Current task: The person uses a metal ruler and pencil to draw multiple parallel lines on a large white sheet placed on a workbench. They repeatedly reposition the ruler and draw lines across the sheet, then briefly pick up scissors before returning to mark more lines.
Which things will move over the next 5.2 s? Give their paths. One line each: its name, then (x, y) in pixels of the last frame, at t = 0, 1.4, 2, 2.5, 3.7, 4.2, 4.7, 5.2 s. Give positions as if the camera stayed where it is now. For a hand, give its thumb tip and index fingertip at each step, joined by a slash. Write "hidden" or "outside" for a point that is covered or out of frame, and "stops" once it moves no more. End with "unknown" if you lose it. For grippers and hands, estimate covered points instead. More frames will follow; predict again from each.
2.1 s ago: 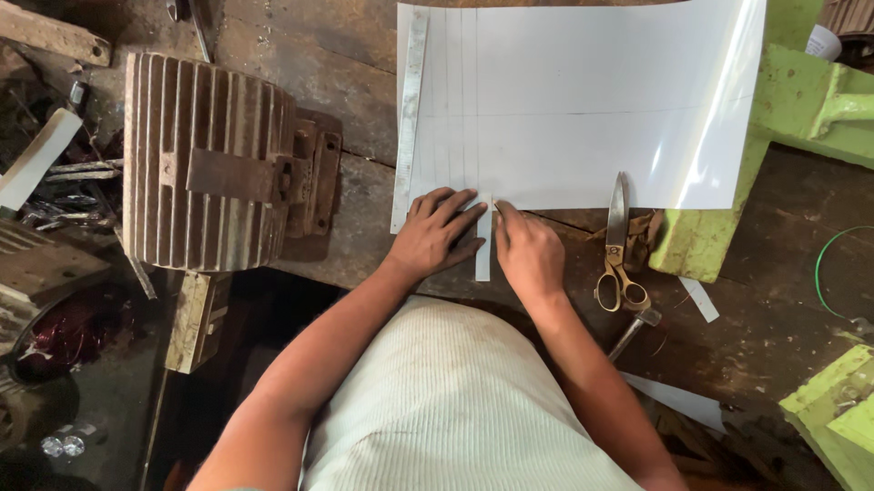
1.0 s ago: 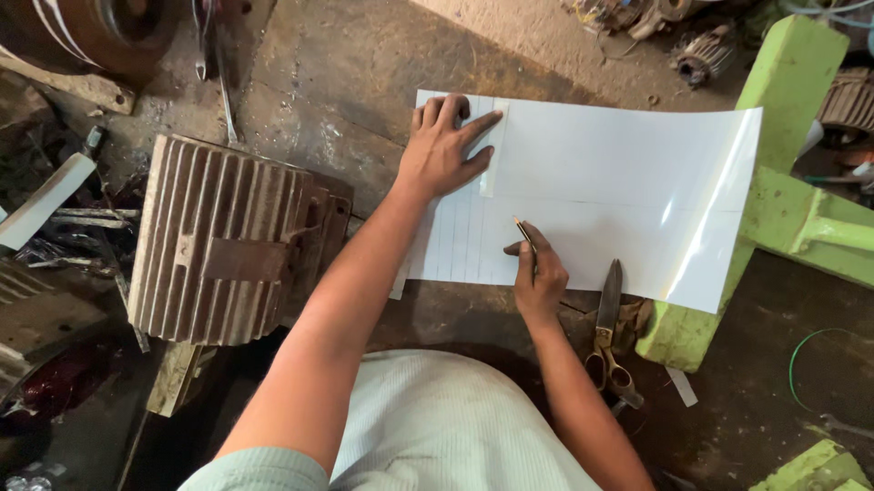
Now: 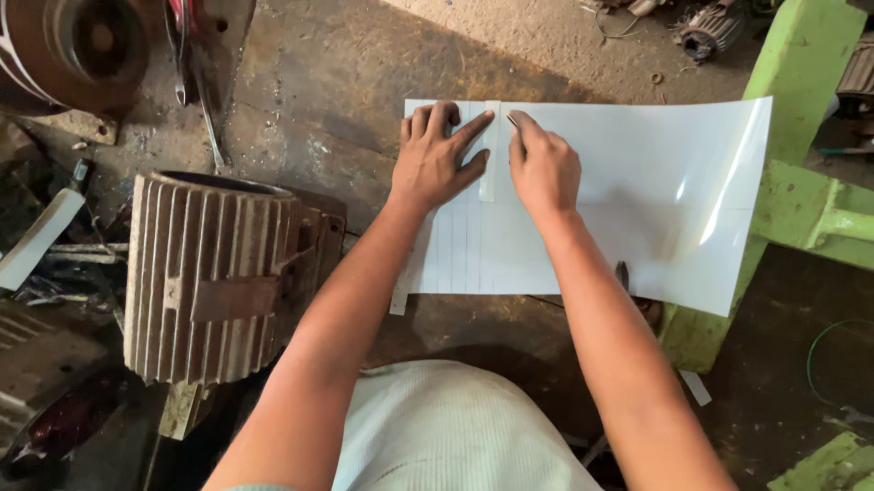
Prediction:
metal ruler: (404, 280) (510, 233) (508, 239) (506, 232) (499, 224) (494, 216) (489, 211) (488, 205)
short pencil: (515, 124) (507, 275) (505, 275) (504, 276) (507, 277) (512, 259) (507, 293) (506, 114)
narrow white paper strip: (489, 151) (604, 213) stops
left hand: (486, 157)/(489, 112) (482, 228)/(486, 150) (477, 248)/(481, 147) (476, 248)/(479, 148) (478, 258)/(478, 149) (478, 256)/(480, 148) (480, 257)/(485, 150) (479, 259)/(487, 154)
right hand: (515, 131)/(516, 114) (483, 294)/(522, 274) (482, 289)/(519, 272) (482, 294)/(519, 275) (483, 295)/(519, 278) (516, 270)/(524, 261) (509, 310)/(506, 288) (504, 123)/(504, 100)

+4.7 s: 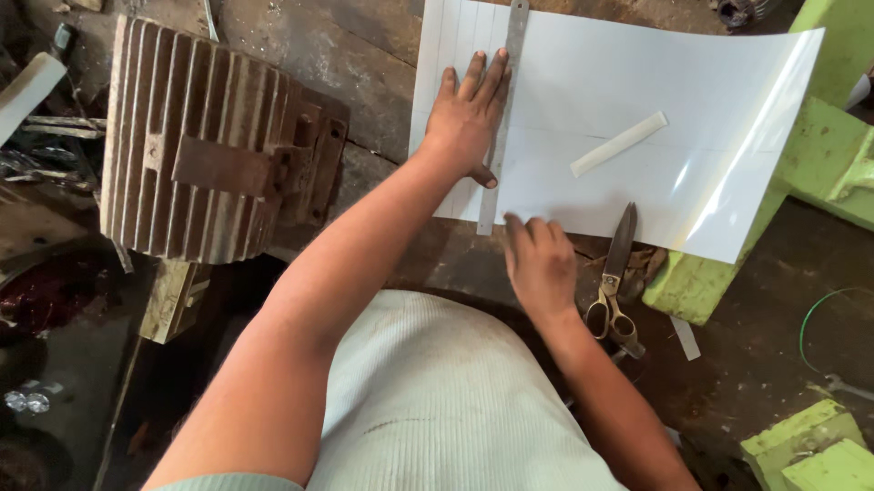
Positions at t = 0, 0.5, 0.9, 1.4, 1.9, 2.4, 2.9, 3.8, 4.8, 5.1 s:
metal ruler: (503, 120) (502, 119) (502, 120) (409, 107) (390, 132) stops
short pencil: (509, 222) (532, 20) (540, 183) (504, 220) (473, 290) (497, 280) (497, 281) (480, 234) (512, 225) (513, 192)
narrow white paper strip: (619, 145) (619, 145) (619, 145) (515, 209) (465, 264) (468, 263) (464, 262) (465, 262) (472, 83) (470, 85)
large white sheet: (605, 132) (605, 132) (605, 132) (560, 137) (542, 138) stops
left hand: (485, 188)/(503, 68) (483, 189)/(504, 73) (482, 181)/(500, 68) (425, 200)/(447, 165) (453, 255)/(461, 220) (464, 261)/(469, 223) (459, 259)/(463, 224) (461, 259)/(465, 222) (467, 84)/(470, 36) (466, 86)/(467, 36)
right hand: (509, 240)/(509, 217) (528, 30)/(531, 3) (542, 193)/(544, 180) (516, 238)/(514, 208) (472, 297)/(475, 290) (498, 286)/(505, 276) (494, 282)/(501, 272) (487, 245)/(484, 229) (504, 217)/(504, 207) (503, 181)/(508, 172)

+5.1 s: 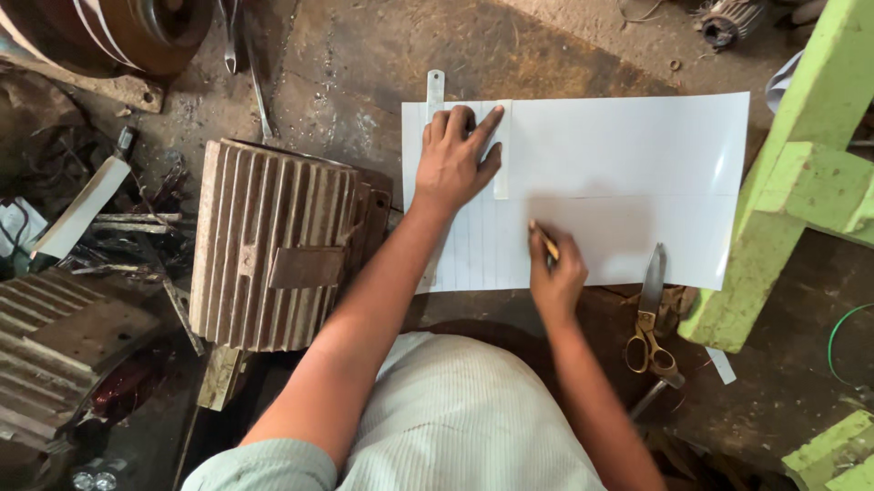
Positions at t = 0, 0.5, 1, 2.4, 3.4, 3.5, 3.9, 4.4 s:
metal ruler: (434, 101) (434, 101) (432, 173) (499, 192) stops
short pencil: (548, 243) (527, 136) (503, 171) hidden hidden hidden hidden (528, 258)
narrow white paper strip: (503, 150) (503, 150) (506, 150) (594, 230) stops
left hand: (497, 149)/(498, 107) (497, 150)/(498, 106) (453, 143)/(470, 105) (490, 220)/(497, 127) (486, 246)/(493, 133) stops
right hand: (537, 234)/(540, 224) (515, 126)/(517, 114) (504, 194)/(501, 165) (502, 285)/(533, 249) (503, 288)/(532, 251) (503, 287)/(532, 251) (504, 288)/(534, 251) (519, 258)/(519, 244)

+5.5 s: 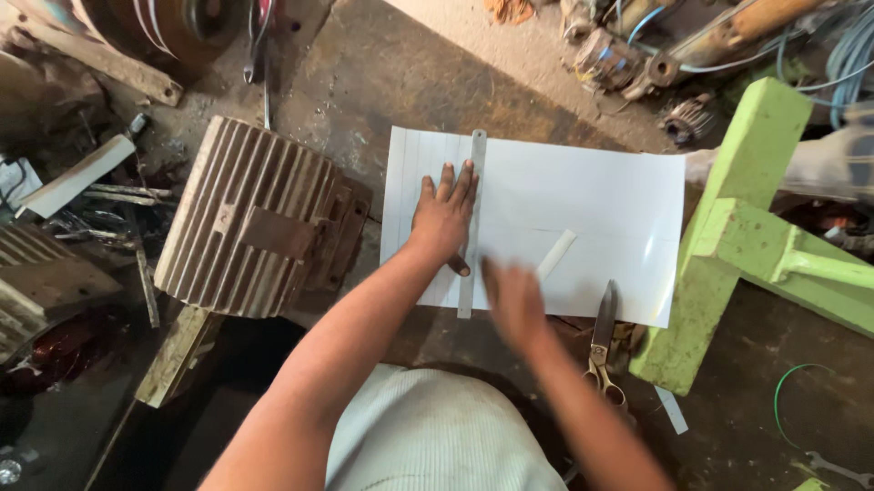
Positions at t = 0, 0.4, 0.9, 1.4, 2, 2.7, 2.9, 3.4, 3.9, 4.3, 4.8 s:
metal ruler: (472, 222) (466, 208) (408, 188) stops
short pencil: hidden hidden (481, 311) (509, 336) (497, 310) (517, 274) (515, 275) (515, 282) (515, 182) (516, 162) (510, 147)
narrow white paper strip: (556, 255) (551, 264) (475, 336) (476, 336) (475, 333) (474, 307) (481, 219) (487, 186) (489, 189) (483, 182) (478, 177)
left hand: (457, 276)/(471, 173) (452, 265)/(465, 165) (464, 325)/(478, 294) (473, 329)/(483, 297) (473, 330)/(478, 295) (473, 302)/(482, 269) (478, 217)/(485, 183) (484, 185)/(490, 149) (484, 179)/(476, 159) (489, 177)/(494, 134) (488, 173)/(492, 122)
right hand: (487, 273)/(483, 253) (550, 264)/(557, 240) (480, 333)/(479, 309) (502, 339)/(506, 320) (491, 310)/(494, 296) (514, 276)/(512, 262) (511, 273)/(510, 259) (510, 280)/(509, 267) (506, 176)/(510, 166) (506, 159)/(504, 151) (492, 139)/(501, 138)

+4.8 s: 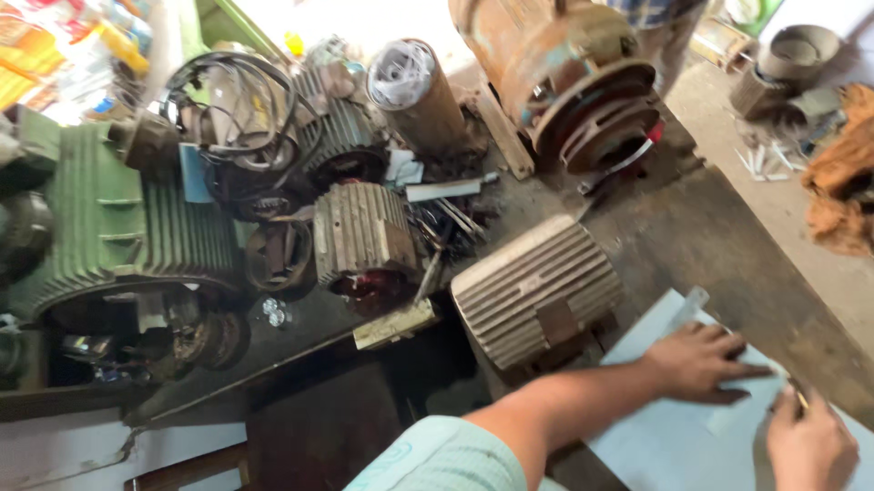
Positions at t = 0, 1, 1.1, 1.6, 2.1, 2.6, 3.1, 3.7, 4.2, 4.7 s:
metal ruler: (683, 315) (699, 430) (703, 431) (710, 432) (710, 432) (715, 432) (715, 433) (715, 432) (717, 434) (719, 440)
short pencil: (799, 396) hidden hidden hidden hidden hidden hidden outside outside hidden
narrow white paper strip: (744, 400) outside stops
left hand: (765, 408)/(808, 368) (685, 483)/(733, 403) (698, 470)/(754, 404) (682, 450)/(755, 388) (679, 452)/(753, 387) (683, 452)/(758, 389) (670, 463)/(752, 387) (669, 462)/(751, 386) (667, 463)/(748, 389) (671, 468)/(750, 396)
right hand: (782, 374)/(792, 379) outside outside outside outside outside outside outside outside (785, 411)/(795, 396)

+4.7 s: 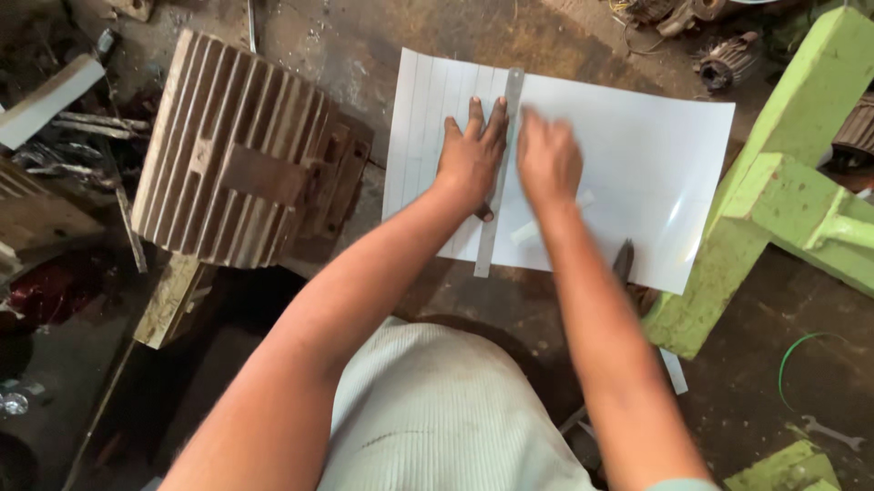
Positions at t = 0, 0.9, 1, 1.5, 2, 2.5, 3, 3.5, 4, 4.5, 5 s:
metal ruler: (500, 172) (443, 175) (438, 178) stops
short pencil: hidden hidden hidden (508, 284) (507, 284) (507, 284) (510, 288) (499, 302) (526, 290) (525, 291) (512, 263)
narrow white paper strip: (530, 230) (546, 225) (526, 252) (510, 274) (511, 274) (512, 273) (513, 277) (496, 290) stops
left hand: (483, 219)/(504, 117) (435, 183)/(445, 141) (414, 218)/(417, 195) (378, 257)/(383, 229) (405, 263)/(415, 235) (422, 259)/(437, 237) (452, 267)/(467, 246) (481, 266)/(491, 244) (494, 280)/(502, 254) stops
right hand: (522, 113)/(523, 93) (543, 239)/(552, 215) (531, 263)/(532, 239) (512, 289)/(517, 283) (511, 290)/(516, 281) (513, 289)/(518, 284) (514, 294)/(518, 288) (501, 305)/(500, 290) (531, 296)/(533, 284) (525, 297)/(528, 283) (515, 266)/(513, 255)

